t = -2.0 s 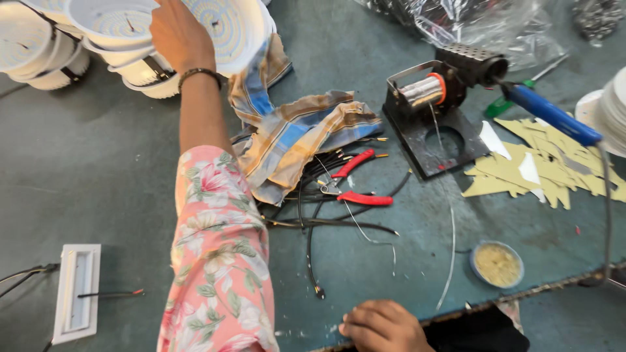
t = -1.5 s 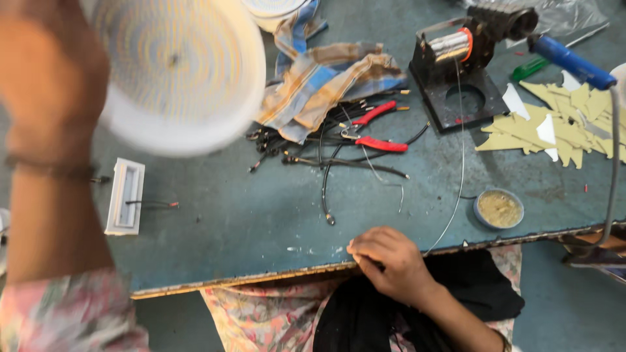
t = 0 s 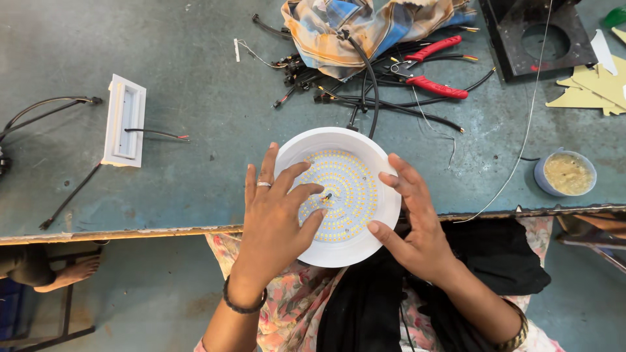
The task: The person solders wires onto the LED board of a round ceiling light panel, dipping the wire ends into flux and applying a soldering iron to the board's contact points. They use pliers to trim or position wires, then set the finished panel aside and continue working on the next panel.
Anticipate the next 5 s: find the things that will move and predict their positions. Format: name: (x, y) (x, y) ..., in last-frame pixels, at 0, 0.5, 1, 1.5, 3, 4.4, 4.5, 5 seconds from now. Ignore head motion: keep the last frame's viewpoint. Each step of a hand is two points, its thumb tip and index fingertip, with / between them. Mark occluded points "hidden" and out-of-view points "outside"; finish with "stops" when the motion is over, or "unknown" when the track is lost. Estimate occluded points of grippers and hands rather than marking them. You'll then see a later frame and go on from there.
round white LED light panel: (333, 197) (330, 200) (327, 199) (282, 210) (328, 192) (335, 186) (337, 187) (339, 189)
left hand: (321, 211)/(320, 193) (318, 202)/(317, 199) (317, 199)/(319, 192) (291, 205)/(280, 208) (322, 195)/(318, 190) (328, 185)/(320, 178) (330, 186)/(319, 180) (327, 196)/(330, 187)
right hand: (371, 226)/(382, 178) (366, 232)/(371, 187) (374, 220)/(371, 178) (341, 193)/(327, 174) (364, 179)/(352, 173) (343, 181)/(339, 175) (343, 180)/(333, 173) (346, 186)/(348, 178)

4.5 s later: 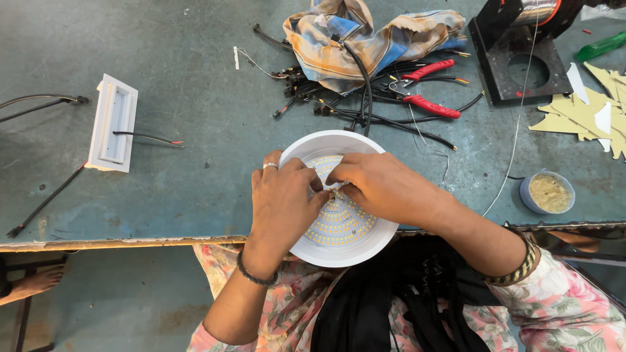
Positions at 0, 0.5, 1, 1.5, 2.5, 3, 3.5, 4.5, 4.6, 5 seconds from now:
round white LED light panel: (335, 198) (337, 200) (335, 202) (335, 202) (340, 208) (333, 197) (320, 192) (323, 202) (322, 204) (307, 211)
left hand: (327, 197)/(317, 190) (324, 207)/(328, 198) (326, 200)/(326, 194) (328, 203)/(331, 195) (334, 212)/(330, 212) (327, 203)/(320, 201) (321, 197)/(313, 193) (325, 206)/(316, 203) (325, 208)/(316, 205) (307, 214)/(301, 207)
right hand: (342, 192)/(332, 184) (344, 197)/(346, 190) (353, 201)/(347, 193) (347, 206)/(353, 201) (433, 265)/(429, 271) (424, 283)/(417, 289) (369, 248)/(363, 217) (378, 188)/(382, 173) (380, 190)/(383, 177) (449, 288)/(452, 270)

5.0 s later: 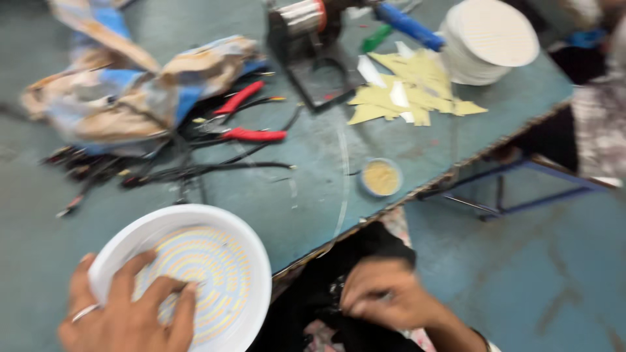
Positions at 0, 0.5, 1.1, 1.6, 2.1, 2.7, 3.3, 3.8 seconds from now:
round white LED light panel: (181, 286) (232, 265) (244, 252) stops
small blue flux cup: (380, 178) (393, 171) (230, 261) (230, 263) (229, 267) (234, 270) (233, 278) (234, 279)
left hand: (182, 290)/(171, 285) (225, 270)/(215, 264) (231, 258)/(225, 247) stops
right hand: (348, 291)/(344, 272) (377, 186)/(438, 131) (282, 259)/(244, 203) (282, 260)/(246, 208) (281, 265)/(241, 214) (284, 269)/(244, 218) (281, 279)/(245, 218) (282, 282)/(243, 212)

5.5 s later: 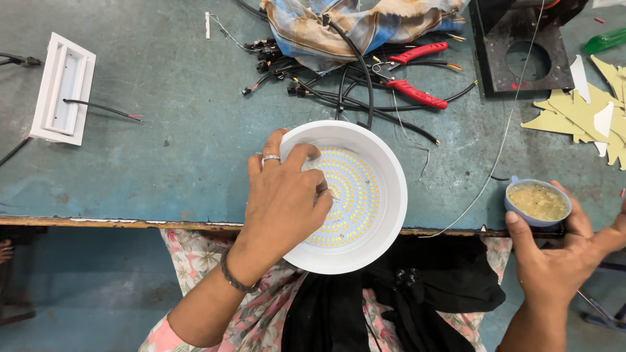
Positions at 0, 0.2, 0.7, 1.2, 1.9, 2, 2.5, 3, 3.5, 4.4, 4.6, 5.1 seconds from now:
round white LED light panel: (334, 197) (335, 195) (340, 187) (321, 198) (326, 205) (328, 205) (331, 205) (333, 204) (338, 201) (335, 202) stops
blue-handled soldering iron: hidden hidden hidden hidden (576, 225) (570, 220) (571, 215) (570, 208) outside (457, 225) (453, 224) (473, 229)
right hand: (512, 220)/(613, 205) (504, 215)/(614, 198) outside unknown

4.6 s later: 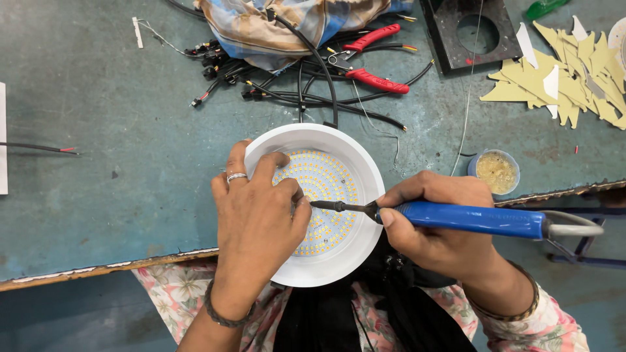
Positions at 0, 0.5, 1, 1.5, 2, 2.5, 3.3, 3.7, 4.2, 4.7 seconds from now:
round white LED light panel: (307, 204) (305, 206) (303, 208) (298, 209) (297, 210) (295, 215) (300, 215) (308, 205) (306, 203) (303, 200)
blue-handled soldering iron: (428, 213) (446, 216) (420, 218) (432, 227) (464, 221) (541, 182) (540, 180) (540, 190) (379, 201) (372, 192)
left hand: (300, 201)/(292, 195) (300, 202)/(291, 200) (297, 204)/(288, 200) (297, 205)/(286, 199) (293, 206)/(283, 201) (293, 208)/(284, 200) (299, 210)/(288, 201) (296, 205)/(294, 199) (297, 203)/(292, 194) (287, 213)/(284, 200)
right hand: (381, 212)/(392, 202) (398, 212)/(408, 204) (372, 218)/(381, 205) (381, 221)/(387, 208) (427, 214)/(432, 204) (513, 168)/(513, 170) (516, 167)/(514, 168) (567, 199)/(552, 190) (366, 220)/(377, 197) (363, 208)/(366, 185)

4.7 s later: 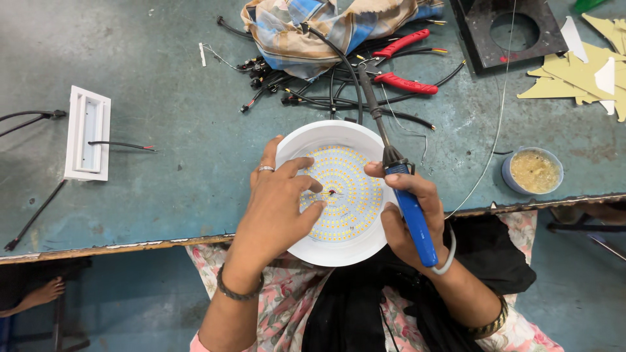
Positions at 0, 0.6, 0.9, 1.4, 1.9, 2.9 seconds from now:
left hand: (320, 206)/(318, 193) (316, 202)/(319, 195) (317, 196)/(315, 191) (320, 199)/(327, 197) (336, 204)/(338, 198) (332, 201)/(337, 196)

